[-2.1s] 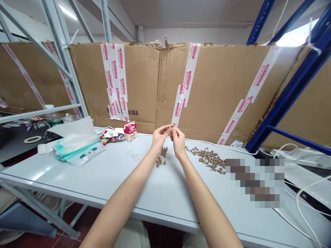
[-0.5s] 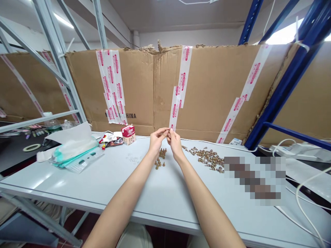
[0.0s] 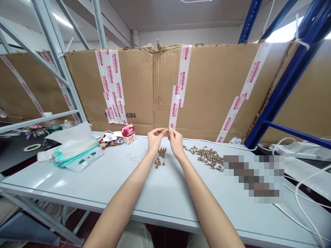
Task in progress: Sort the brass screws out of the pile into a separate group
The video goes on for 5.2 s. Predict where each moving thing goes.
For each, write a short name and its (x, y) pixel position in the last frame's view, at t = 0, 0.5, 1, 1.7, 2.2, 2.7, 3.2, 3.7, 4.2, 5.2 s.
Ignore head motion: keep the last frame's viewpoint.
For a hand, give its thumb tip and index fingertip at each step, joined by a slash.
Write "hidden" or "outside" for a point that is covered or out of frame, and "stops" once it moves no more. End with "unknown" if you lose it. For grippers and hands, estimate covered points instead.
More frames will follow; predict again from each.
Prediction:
small brass screw: (168, 130) (167, 129) (170, 129) (169, 131) (169, 133) (168, 133) (168, 134) (168, 134) (167, 143) (164, 160)
left hand: (167, 129)/(167, 130) (167, 130)/(168, 128) (170, 130)/(171, 128) (169, 132)/(169, 131) (168, 132)/(168, 133) (168, 133)/(168, 133) (169, 135)/(168, 133) (168, 134)/(168, 139) (159, 139)/(158, 141) (145, 161)/(143, 163)

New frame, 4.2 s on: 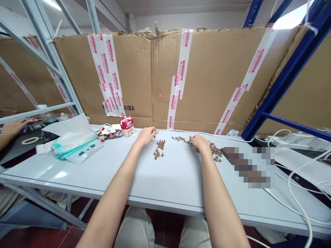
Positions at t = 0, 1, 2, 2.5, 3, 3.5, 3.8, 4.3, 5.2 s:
small brass screw: (165, 135) (163, 152) hidden hidden hidden hidden hidden hidden hidden
small brass screw: hidden hidden (166, 140) (168, 133) (168, 132) (167, 133) (167, 133) (167, 132) (167, 129)
left hand: (158, 132)/(157, 134) (144, 153)/(143, 154) (150, 150)/(149, 152) (159, 135)/(158, 137) (167, 133)/(168, 134) (167, 133)/(168, 135) (166, 132)/(167, 134) (167, 133)/(167, 132) (166, 130)/(166, 128)
right hand: (189, 135)/(192, 140) (165, 157)/(164, 155) (167, 143)/(166, 142) (168, 134)/(167, 136) (169, 131)/(170, 132) (168, 131)/(169, 133) (169, 131)/(170, 133) (168, 130)/(169, 134) (168, 128)/(168, 132)

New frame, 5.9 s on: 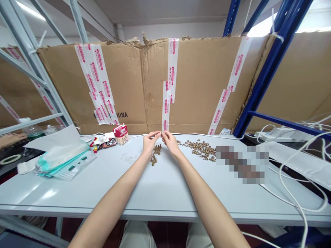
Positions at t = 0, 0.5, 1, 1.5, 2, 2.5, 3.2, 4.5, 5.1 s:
small brass screw: (162, 134) (162, 133) (162, 133) (163, 133) (163, 134) (164, 134) (161, 133) (159, 154) hidden
left hand: (161, 134)/(161, 132) (161, 134)/(162, 132) (161, 134)/(161, 133) (162, 134)/(162, 133) (162, 135)/(163, 134) (162, 135)/(163, 134) (160, 132)/(161, 132) (139, 152)/(139, 151) (141, 146)/(141, 144)

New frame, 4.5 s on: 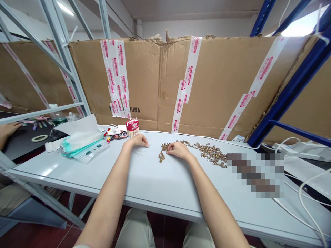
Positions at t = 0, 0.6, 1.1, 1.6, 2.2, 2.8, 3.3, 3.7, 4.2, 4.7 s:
small brass screw: hidden (168, 139) (168, 138) (169, 137) (170, 135) (171, 133) (171, 131) (172, 131) (172, 130) (174, 129)
left hand: (148, 148)/(148, 146) (151, 141)/(150, 140) (168, 138)/(166, 137) (168, 136)/(167, 135) (170, 134)/(169, 134) (171, 133)/(171, 132) (170, 132)/(171, 131) (172, 131)/(173, 131) (171, 130)/(173, 130) (174, 129)/(175, 128)
right hand: (167, 152)/(169, 151) (169, 143)/(168, 141) (168, 141)/(168, 141) (169, 139)/(170, 139) (170, 135)/(170, 135) (172, 133)/(171, 138) (171, 131)/(171, 138) (173, 131)/(172, 138) (172, 131)/(170, 135) (175, 127)/(173, 133)

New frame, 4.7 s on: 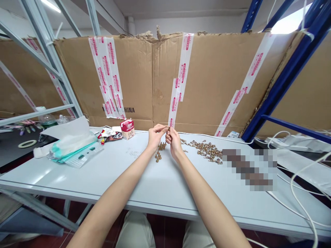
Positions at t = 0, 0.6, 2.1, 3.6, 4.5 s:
left hand: (169, 128)/(170, 127) (168, 128)/(169, 128) (169, 130)/(169, 127) (163, 124)/(163, 125) (168, 129)/(168, 129)

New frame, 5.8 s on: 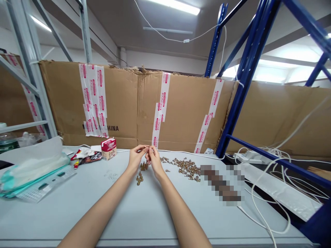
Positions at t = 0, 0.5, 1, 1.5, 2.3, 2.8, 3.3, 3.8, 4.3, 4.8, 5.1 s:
small brass screw: (149, 147) (150, 150) (145, 162) (141, 173) hidden hidden hidden hidden hidden hidden hidden
small brass screw: hidden hidden hidden hidden (142, 161) (146, 158) (148, 155) (150, 153) (151, 152) (150, 150) (149, 150)
left hand: (149, 148)/(149, 147) (149, 150)/(150, 149) (139, 159)/(140, 156) (117, 178)/(122, 172) (133, 160)/(132, 156) (147, 156)/(145, 154) (148, 155)/(146, 153) (149, 153)/(149, 153) (150, 152)/(151, 151) (148, 149)/(148, 150) (148, 150)/(149, 151)
right hand: (150, 147)/(147, 150) (149, 149)/(147, 153) (164, 157)/(166, 161) (143, 179)/(142, 174) (143, 161)/(146, 160) (145, 157)/(149, 158) (147, 154)/(151, 156) (150, 152)/(150, 154) (152, 148)/(152, 154) (150, 149)/(149, 152) (149, 149)/(148, 158)

